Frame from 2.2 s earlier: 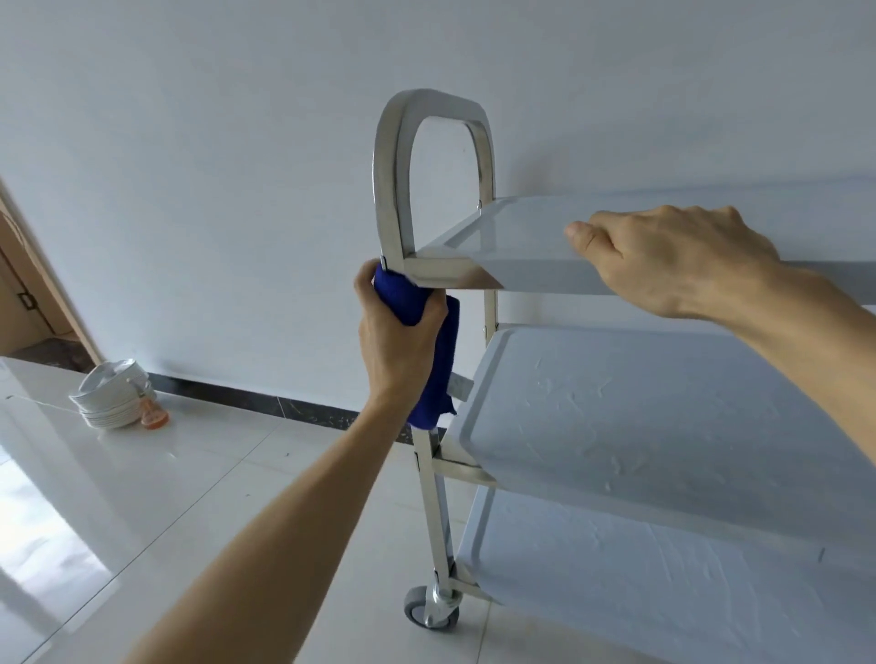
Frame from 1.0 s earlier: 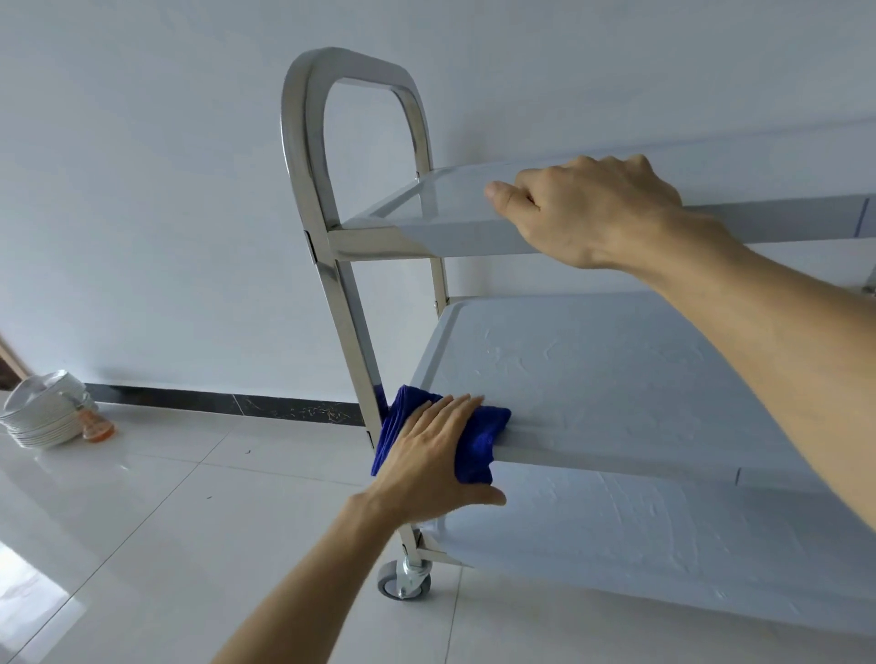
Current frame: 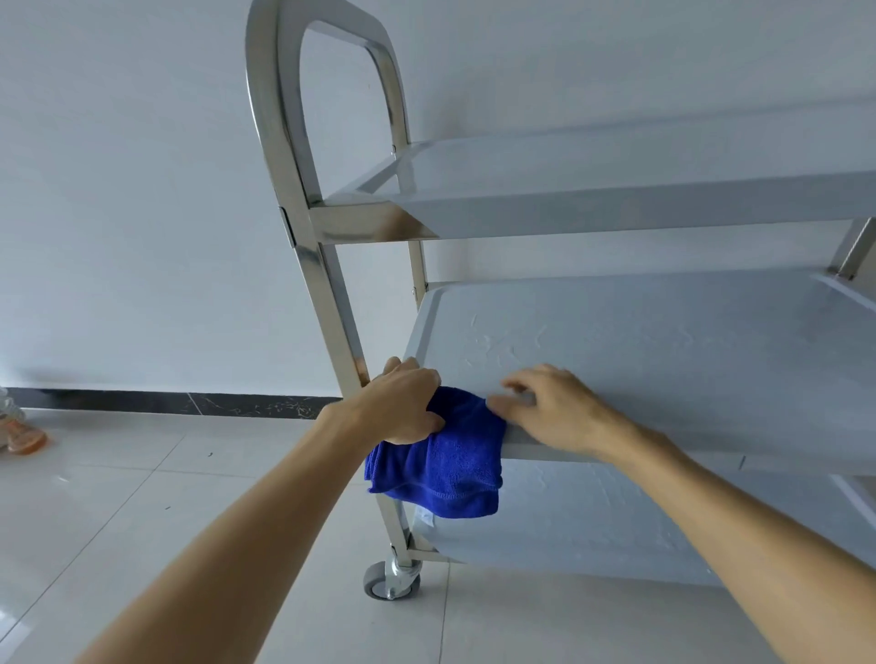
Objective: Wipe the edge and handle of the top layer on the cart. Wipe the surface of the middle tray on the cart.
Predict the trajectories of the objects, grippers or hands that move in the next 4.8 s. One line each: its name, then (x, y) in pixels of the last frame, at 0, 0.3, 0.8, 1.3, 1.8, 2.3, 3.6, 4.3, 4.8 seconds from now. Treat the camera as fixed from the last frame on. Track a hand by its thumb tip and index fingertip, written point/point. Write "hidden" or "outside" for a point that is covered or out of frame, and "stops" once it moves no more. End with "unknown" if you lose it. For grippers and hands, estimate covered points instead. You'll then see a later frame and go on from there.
blue cleaning cloth: (441, 452) (449, 454) (444, 441) (425, 432) (532, 428) (596, 431) (804, 454) (758, 450) outside
left hand: (437, 416)/(427, 402) (437, 424)/(443, 402) (377, 334)/(366, 306) (353, 309)/(346, 322) (355, 311)/(342, 322) (359, 315)/(344, 329) (523, 391)/(531, 386) (529, 387)/(538, 386) (628, 406)/(626, 389)
right hand: (491, 398)/(501, 391) (496, 419)/(501, 413) (443, 413)/(438, 371) (371, 465)/(382, 389) (487, 477)/(487, 398) (591, 480)/(553, 406) (751, 496)/(737, 403) (722, 504)/(696, 405) (872, 503)/(821, 395)

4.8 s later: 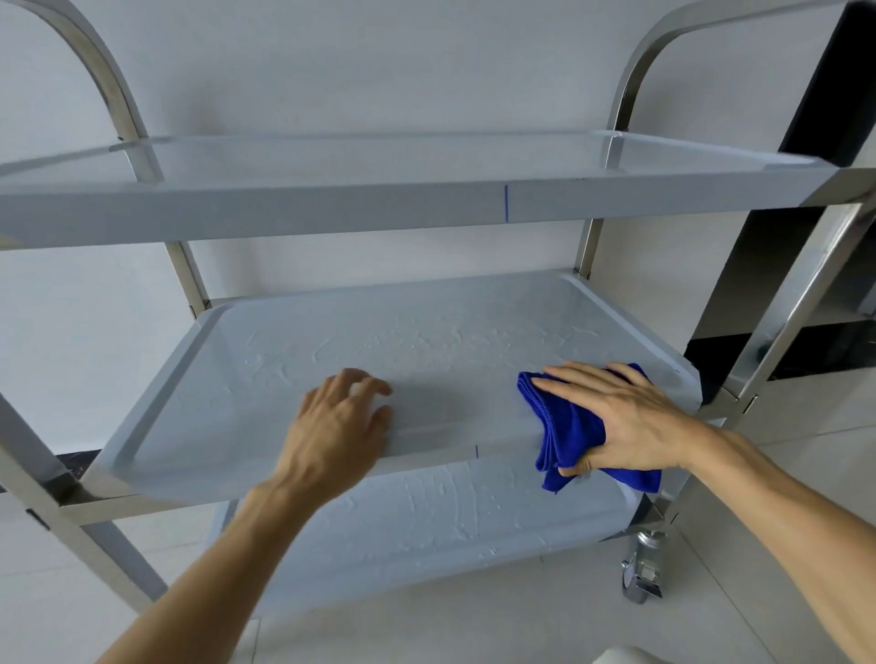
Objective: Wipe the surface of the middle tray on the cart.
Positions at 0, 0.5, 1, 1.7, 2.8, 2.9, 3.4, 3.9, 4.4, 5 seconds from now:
blue cleaning cloth: (586, 427) (591, 423) (627, 417) (656, 386) (580, 349) (545, 361) (606, 325) (573, 340) (498, 318) (512, 291)
left hand: (380, 413)/(383, 395) (419, 404)/(421, 393) (422, 407)/(423, 397) (420, 404)/(421, 395) (421, 402)/(419, 397) (429, 397)/(425, 386) (442, 391)/(442, 385) (437, 395)/(436, 388) (436, 399)/(439, 386) (440, 391)/(440, 381)
right hand: (559, 469)/(533, 378) (544, 398)/(533, 376) (604, 377)/(584, 361) (608, 341)/(613, 351) (526, 338)/(532, 318) (496, 362)/(491, 335) (571, 313)/(579, 298) (554, 335)/(546, 312) (468, 320)/(462, 298) (473, 289)/(479, 276)

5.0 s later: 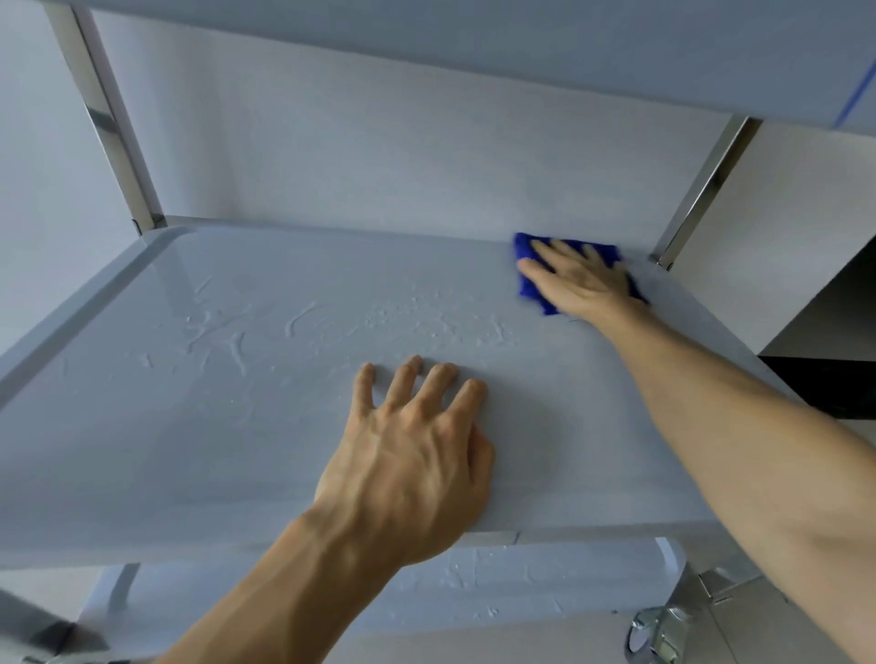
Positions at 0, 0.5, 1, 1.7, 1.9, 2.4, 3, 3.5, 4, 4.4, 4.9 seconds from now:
blue cleaning cloth: (575, 274) (593, 320) (534, 396) (502, 394) (378, 366) (460, 352) (206, 347) (383, 440) (195, 390) (223, 310) (159, 287)
left hand: (470, 425)/(468, 398) (469, 427)/(462, 400) (475, 392)/(474, 337) (581, 424)/(578, 364) (441, 387)/(412, 308) (552, 371)/(519, 316) (308, 351)/(266, 300) (443, 469)/(443, 387) (241, 387)/(262, 342) (313, 309)/(274, 273) (216, 285)/(198, 251)
right hand: (524, 262)/(532, 244) (570, 318)/(558, 288) (474, 403)/(451, 345) (657, 399)/(630, 361) (654, 399)/(630, 365) (650, 400)/(633, 366) (640, 396)/(624, 367) (557, 359)/(550, 345) (485, 362)/(476, 334) (475, 371)/(471, 349) (481, 361)/(473, 343)

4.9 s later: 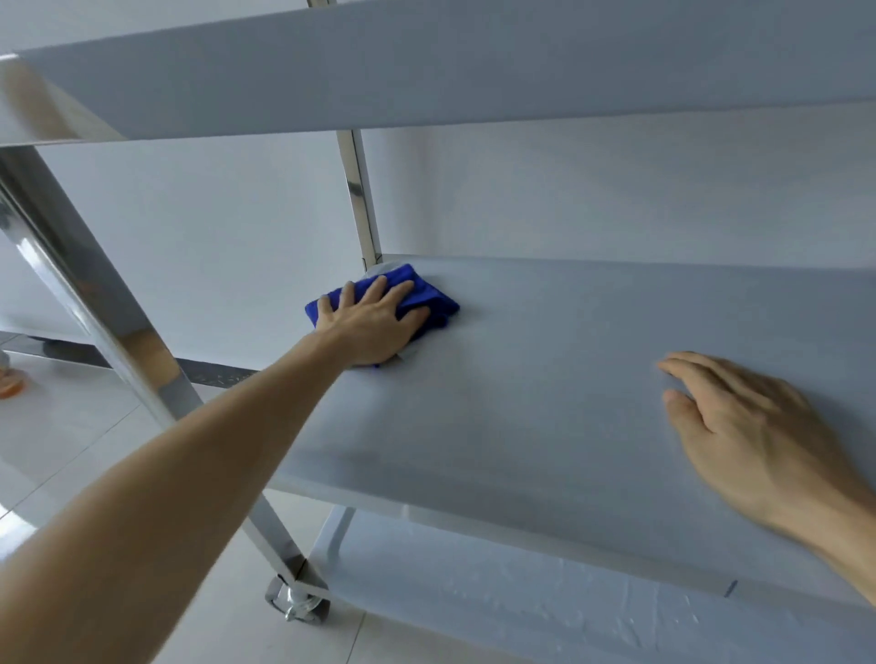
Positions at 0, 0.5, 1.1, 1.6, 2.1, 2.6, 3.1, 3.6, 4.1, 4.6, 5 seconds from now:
blue cleaning cloth: (382, 309) (530, 320) (440, 275) (663, 307) (650, 307) (834, 298) outside outside outside (813, 565) outside
left hand: (422, 308)/(408, 281) (580, 337)/(581, 297) (486, 270)/(476, 252) (675, 269)/(675, 260) (561, 320)/(559, 300) (559, 320)/(561, 301) (561, 314)/(562, 300) (685, 372)/(679, 315) (603, 417)/(624, 373) (572, 419)/(605, 394) (791, 483)/(798, 461)
right hand: (678, 392)/(666, 373) (683, 398)/(670, 380) (678, 400)/(670, 387) (681, 394)/(664, 371) (628, 282)/(626, 265) (763, 287)/(779, 265) outside outside (829, 493)/(838, 424) (728, 646)/(686, 477) outside

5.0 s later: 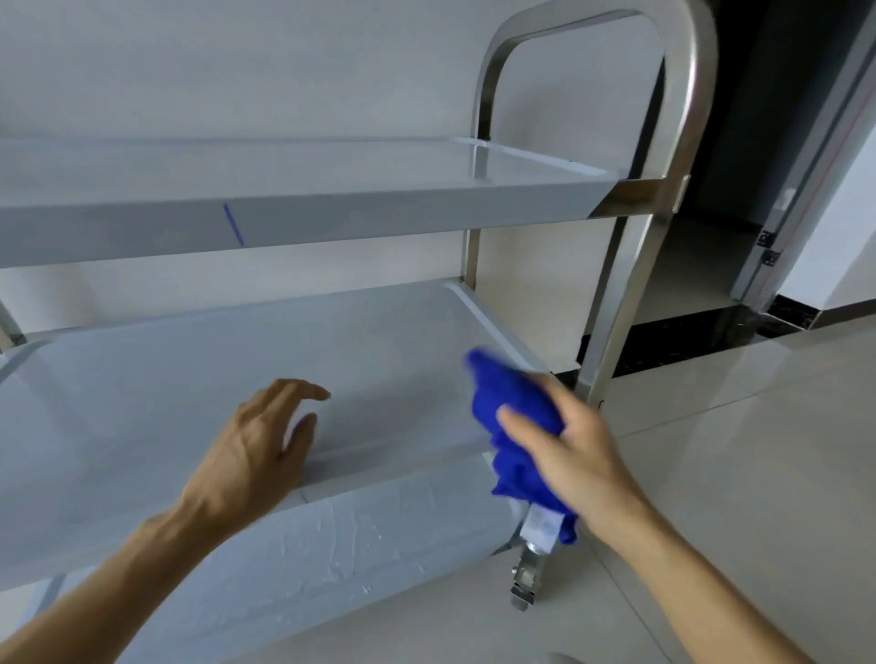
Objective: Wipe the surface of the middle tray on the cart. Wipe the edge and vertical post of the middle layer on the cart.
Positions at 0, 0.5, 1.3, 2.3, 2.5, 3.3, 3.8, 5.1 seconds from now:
blue cleaning cloth: (520, 438) (602, 253) (590, 324) (570, 437) (575, 442) (534, 504) (540, 498) (416, 546)
left hand: (308, 416)/(323, 403) (411, 481)/(427, 430) (407, 469)/(434, 416) (415, 466)/(451, 415) (441, 461)/(470, 414) (453, 441)/(459, 417) (455, 445)/(467, 411) (384, 499)/(387, 497)
right hand: (504, 417)/(498, 379) (605, 216)/(637, 189) (571, 289)/(612, 278) (554, 417)/(556, 399) (557, 444)/(571, 412) (529, 485)/(550, 475) (531, 485)/(550, 466) (438, 536)/(420, 512)

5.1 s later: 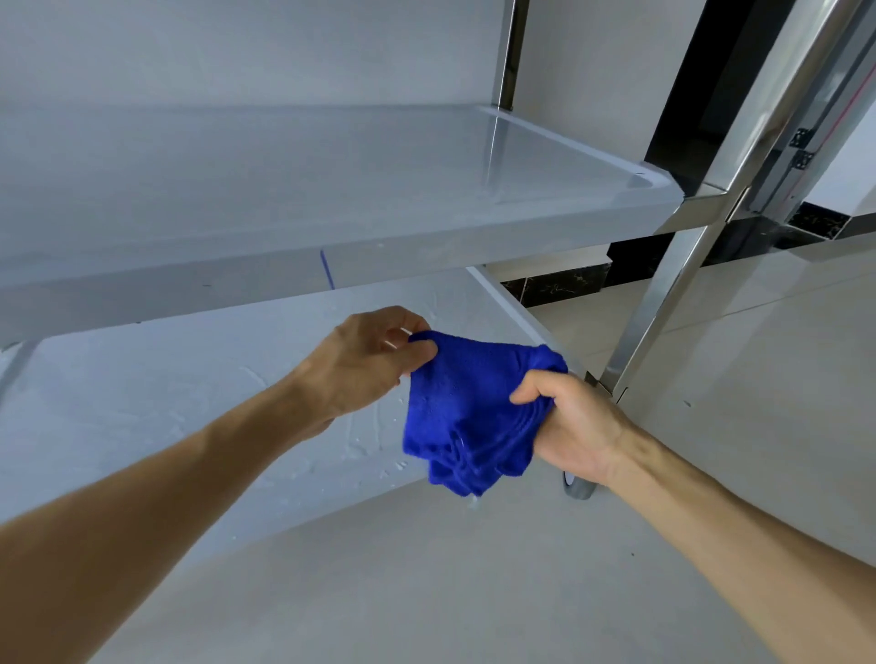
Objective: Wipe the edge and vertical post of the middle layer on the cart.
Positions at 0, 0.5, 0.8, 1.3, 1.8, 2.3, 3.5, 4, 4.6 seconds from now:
blue cleaning cloth: (476, 408) (549, 292) (508, 396) (438, 411) (532, 365) (542, 389) (398, 339) (468, 287) (457, 300)
left hand: (431, 344)/(435, 340) (450, 264)/(460, 261) (369, 381)/(377, 378) (320, 427)/(324, 388) (325, 426)/(328, 385) (324, 423)/(329, 385) (329, 422)/(333, 384) stops
right hand: (506, 397)/(473, 373) (559, 287)/(554, 268) (492, 360)/(489, 336) (350, 432)/(374, 369) (469, 343)/(486, 323) (499, 383)/(490, 346) (357, 356)/(346, 323) (425, 284)/(433, 269) (432, 309)/(428, 281)

